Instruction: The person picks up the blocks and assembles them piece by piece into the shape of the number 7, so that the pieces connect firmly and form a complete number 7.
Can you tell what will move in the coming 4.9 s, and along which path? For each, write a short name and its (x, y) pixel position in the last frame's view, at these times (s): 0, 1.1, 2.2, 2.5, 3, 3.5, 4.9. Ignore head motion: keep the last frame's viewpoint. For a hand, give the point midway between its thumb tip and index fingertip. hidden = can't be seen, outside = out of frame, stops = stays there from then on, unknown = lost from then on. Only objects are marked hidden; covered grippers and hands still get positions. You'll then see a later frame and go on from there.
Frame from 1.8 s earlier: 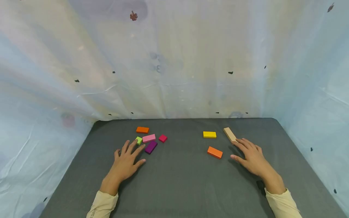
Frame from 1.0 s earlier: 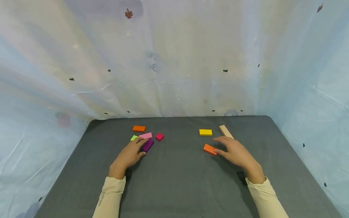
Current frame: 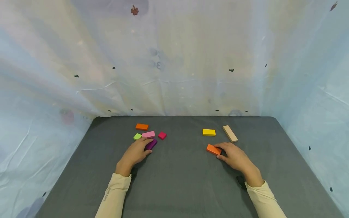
purple block: (151, 145) (150, 147) (162, 150) (166, 153) (174, 156) (179, 160) (181, 161)
left hand: (150, 147) (148, 148) (161, 152) (166, 156) (174, 158) (179, 161) (178, 162)

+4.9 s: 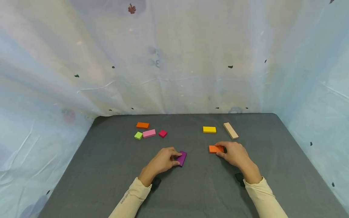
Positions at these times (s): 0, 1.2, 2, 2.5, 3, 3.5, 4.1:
orange block: (216, 149) (213, 150) (192, 141) (184, 145) (183, 147) (183, 150) (184, 150)
right hand: (214, 151) (211, 151) (190, 142) (182, 145) (181, 146) (181, 149) (181, 151)

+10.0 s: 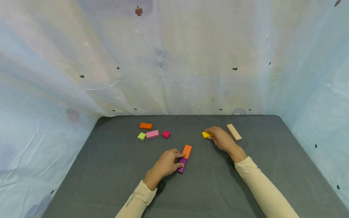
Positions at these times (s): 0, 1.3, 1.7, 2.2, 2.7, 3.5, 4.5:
yellow block: (208, 134) (198, 138) (195, 139) (192, 140) (190, 141) stops
right hand: (205, 135) (195, 139) (193, 140) (191, 140) (188, 142) stops

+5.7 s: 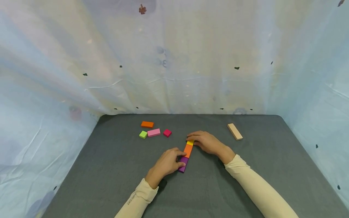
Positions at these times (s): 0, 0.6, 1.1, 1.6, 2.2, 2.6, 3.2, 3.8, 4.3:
plain wooden block: (235, 131) (235, 131) (234, 130) (234, 130) (234, 130) (234, 129) (233, 127) (233, 127) (226, 124)
right hand: (189, 142) (194, 135) (227, 125) (230, 128) (232, 130) (233, 130) (232, 127) (232, 126) (225, 123)

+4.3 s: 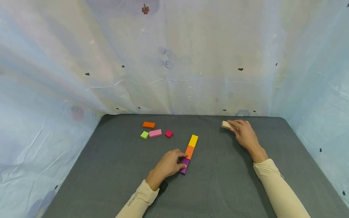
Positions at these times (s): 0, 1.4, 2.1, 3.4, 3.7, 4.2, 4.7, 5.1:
plain wooden block: (229, 126) (208, 126) (200, 129) (196, 131) stops
right hand: (228, 125) (207, 125) (200, 128) (194, 131) stops

